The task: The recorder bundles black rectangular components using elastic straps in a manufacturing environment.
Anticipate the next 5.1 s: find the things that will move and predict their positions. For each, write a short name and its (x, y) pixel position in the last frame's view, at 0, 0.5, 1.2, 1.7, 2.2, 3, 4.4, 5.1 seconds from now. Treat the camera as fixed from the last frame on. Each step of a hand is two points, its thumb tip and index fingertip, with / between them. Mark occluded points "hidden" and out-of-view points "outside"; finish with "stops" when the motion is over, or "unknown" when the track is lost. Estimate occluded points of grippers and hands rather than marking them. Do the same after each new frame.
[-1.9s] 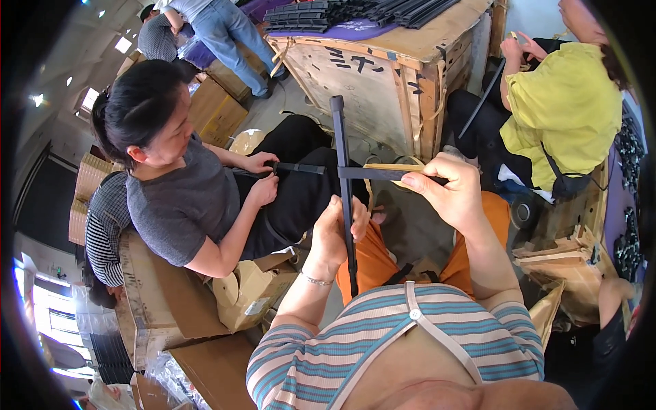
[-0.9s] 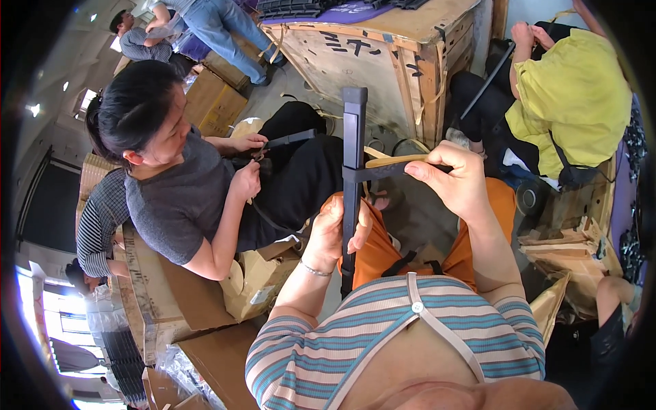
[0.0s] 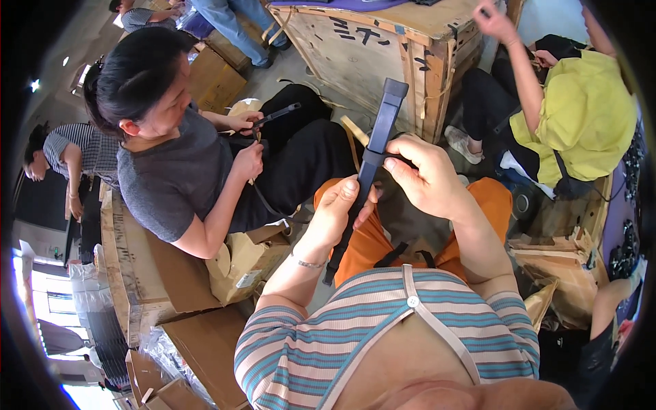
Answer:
black rectangular bar: (365, 181) (381, 204) (373, 182) (373, 180) (355, 175) (390, 183) (378, 176) (379, 170)
black strap with tan backing: (384, 154) (376, 166) (391, 180) (415, 169) (395, 177) (404, 176) (397, 166) (395, 176)
left hand: (351, 177)/(376, 197) (357, 203)/(375, 239) (357, 171)/(365, 213) (361, 164)/(381, 192) (381, 176)/(378, 175) (392, 202)/(397, 207) (360, 163)/(388, 189) (367, 171)/(379, 198)
right hand: (390, 162)/(389, 156) (383, 160)/(375, 162) (387, 160)/(375, 140) (413, 144)/(399, 128) (401, 178)/(395, 161) (397, 161)/(398, 160) (396, 164)/(404, 167) (385, 167)/(392, 171)

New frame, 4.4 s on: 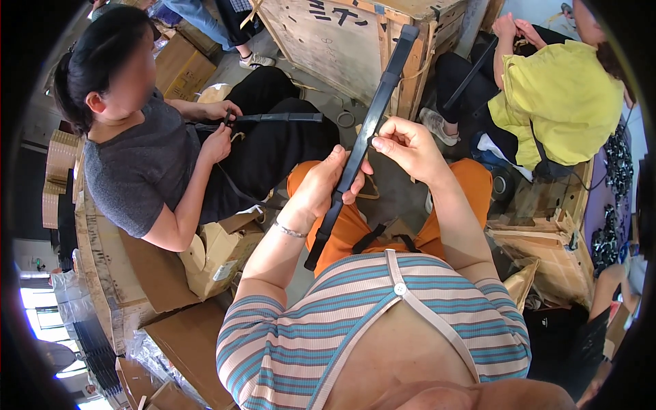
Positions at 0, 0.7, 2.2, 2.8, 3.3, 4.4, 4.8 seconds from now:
black rectangular bar: (357, 156) (357, 150) (351, 155) (363, 148) (346, 147) (350, 141) (340, 128)
black strap with tan backing: (377, 146) (374, 156) (389, 157) (394, 162) (400, 165) (371, 158) (374, 158)
left hand: (337, 142)/(368, 170) (344, 151)/(358, 179) (349, 150)/(362, 158) (354, 148)/(369, 162) (339, 145)/(357, 159) (351, 151)/(352, 156) (326, 125)/(342, 151)
right hand: (375, 143)/(384, 147) (364, 146)/(371, 150) (389, 149)/(397, 156) (389, 156)/(398, 160) (399, 160)/(409, 164) (363, 161)/(362, 160) (370, 157)/(374, 162)

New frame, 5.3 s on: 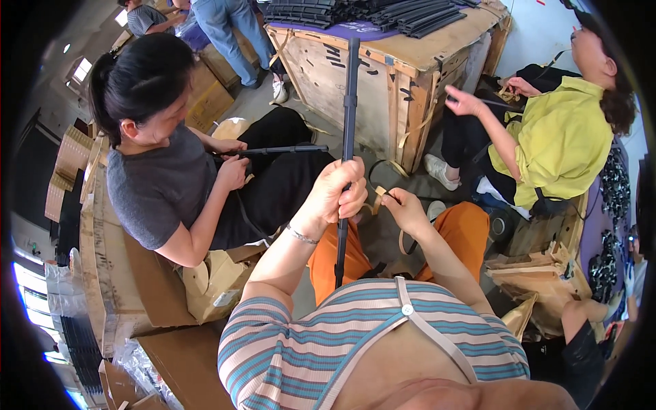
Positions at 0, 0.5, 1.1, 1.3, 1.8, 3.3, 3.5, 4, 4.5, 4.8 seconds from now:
black rectangular bar: (346, 164) (364, 185) (383, 178) (378, 183) (356, 129) (366, 17) (362, 14) (365, 16) stops
black rectangular bar: hidden hidden hidden hidden hidden hidden hidden hidden (395, 36) (402, 50)
black strap with tan backing: (386, 196) (392, 182) (403, 143) (411, 161) (388, 185) (383, 184) (383, 185) (378, 188) (380, 187) (383, 200)
left hand: (352, 161)/(352, 180) (382, 191)/(375, 193) (364, 196)/(372, 209) (360, 208)/(364, 214) (359, 158)/(361, 144) (385, 30)/(371, 24) (371, 16)/(364, 16) (372, 3)/(366, 2) (371, 73)/(373, 75) (405, 75)/(405, 81)
right hand: (384, 196)/(385, 204) (376, 155)/(372, 157) (412, 137)/(416, 143) (409, 162)/(412, 165) (384, 191)/(383, 191) (384, 193)/(387, 194) (384, 197)/(386, 196) (379, 198)/(379, 197) (382, 193)/(385, 192) (380, 206)/(387, 206)

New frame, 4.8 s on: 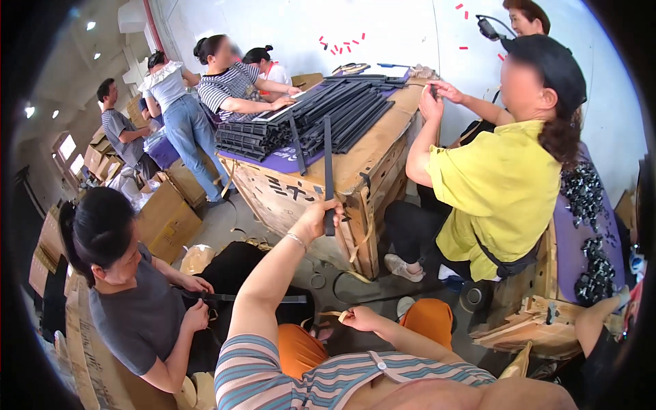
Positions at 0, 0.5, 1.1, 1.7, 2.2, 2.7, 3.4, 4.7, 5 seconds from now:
black rectangular bar: (329, 174) (259, 252) (290, 321) (306, 332) (308, 333) (309, 335) (310, 337) (303, 337) (295, 335)
black strap with tan backing: (344, 316) (339, 335) (336, 314) (335, 329) (330, 317) (324, 315) (329, 310) (325, 320) (331, 319)
left hand: (336, 200)/(337, 206) (253, 266)/(280, 275) (313, 320)/(319, 303) (320, 328)/(321, 326) (309, 314)/(320, 321) unknown
right hand: (342, 322)/(350, 320) (340, 336)/(343, 334) (336, 312)/(347, 304) (341, 335)/(344, 336) (330, 309)/(336, 310) (322, 310)/(330, 310) (322, 308)/(324, 313) (322, 313)/(331, 314) (329, 317)/(340, 314)

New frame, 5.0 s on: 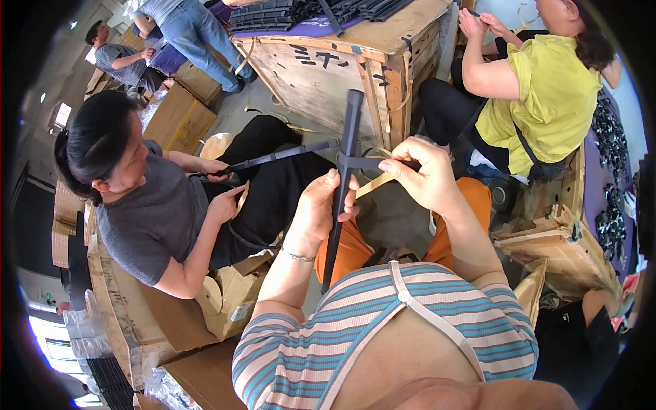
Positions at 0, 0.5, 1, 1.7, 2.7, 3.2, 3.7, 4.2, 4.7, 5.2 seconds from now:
black rectangular bar: (341, 193) (334, 194) (339, 196) (343, 197) (339, 185) (259, 182) (318, 150) (343, 163) (352, 167) (355, 165)
black strap with tan backing: (385, 168) (392, 173) (389, 173) (369, 173) (361, 154) (342, 209) (363, 172) (369, 163) stops
left hand: (332, 168)/(352, 184) (313, 172)/(340, 201) (320, 171)/(342, 209) (326, 170)/(350, 212) (325, 159)/(337, 193) (211, 164)/(250, 167) (313, 159)/(337, 168) (333, 184)/(351, 197) (339, 189)/(355, 205) (340, 189)/(355, 205)
right hand: (384, 166)/(396, 163) (393, 173)/(407, 169) (387, 170)/(400, 168) (366, 178)/(363, 174) (353, 155)/(337, 154) (346, 209)/(337, 217) (370, 175)/(375, 174) (381, 161)/(391, 168) (375, 168)/(379, 168) (372, 163)/(377, 162)

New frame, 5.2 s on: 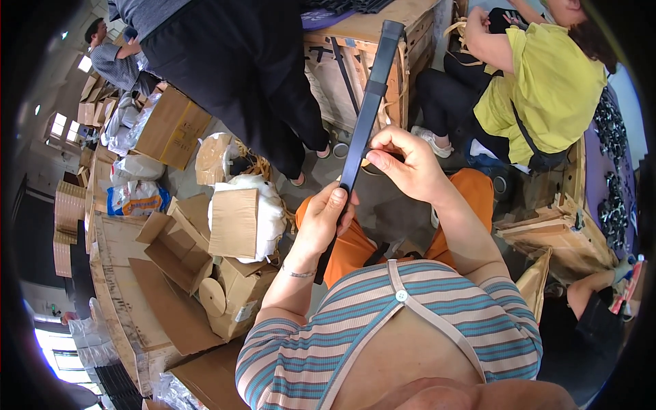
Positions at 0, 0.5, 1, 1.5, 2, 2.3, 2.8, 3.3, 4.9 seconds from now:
black rectangular bar: (354, 160) (353, 160) (360, 161) (339, 162) (343, 165) (342, 167) (324, 171) (324, 170) (328, 166)
black strap with tan backing: (369, 160) (366, 160) (374, 157) (367, 170) (367, 176) (363, 176) (376, 176) (379, 177) (349, 160)
left hand: (340, 185)/(355, 201) (341, 187)/(353, 204) (349, 189)/(362, 208) (345, 193)/(348, 190) (332, 201)/(354, 206) (331, 192)/(350, 196) (314, 193)/(347, 204) (308, 188)/(342, 216) (313, 181)/(320, 220)
right hand: (371, 157)/(376, 156) (366, 156)/(372, 156) (363, 160)/(366, 164) (365, 159)/(375, 165) (361, 166)/(371, 169) (360, 167)/(371, 168) (373, 172)/(387, 173) (377, 172)/(391, 173) (346, 158)/(329, 151)

